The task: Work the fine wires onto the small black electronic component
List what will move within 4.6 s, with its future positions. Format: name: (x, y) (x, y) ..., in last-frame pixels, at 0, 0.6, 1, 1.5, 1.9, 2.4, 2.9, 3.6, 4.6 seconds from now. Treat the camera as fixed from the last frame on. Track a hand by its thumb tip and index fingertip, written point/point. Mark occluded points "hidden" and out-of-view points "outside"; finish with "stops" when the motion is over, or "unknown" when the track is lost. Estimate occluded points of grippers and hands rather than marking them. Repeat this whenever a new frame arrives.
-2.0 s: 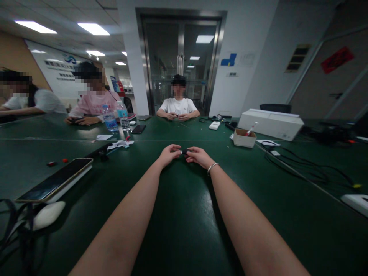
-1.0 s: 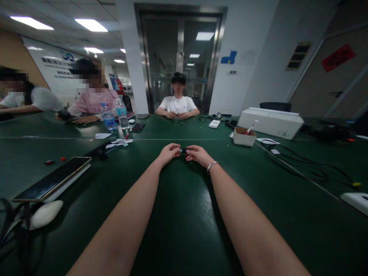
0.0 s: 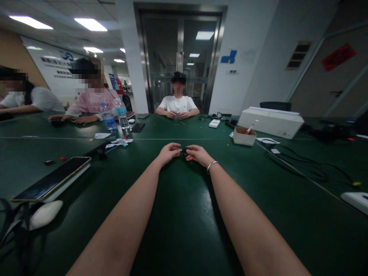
left hand: (182, 151)/(181, 146) (182, 150)/(181, 146) (182, 153)/(182, 145) (181, 149)/(179, 143) (182, 151)/(181, 143) (182, 153)/(181, 145) (182, 149)/(179, 148) (180, 145)/(178, 154) (179, 145)/(178, 154)

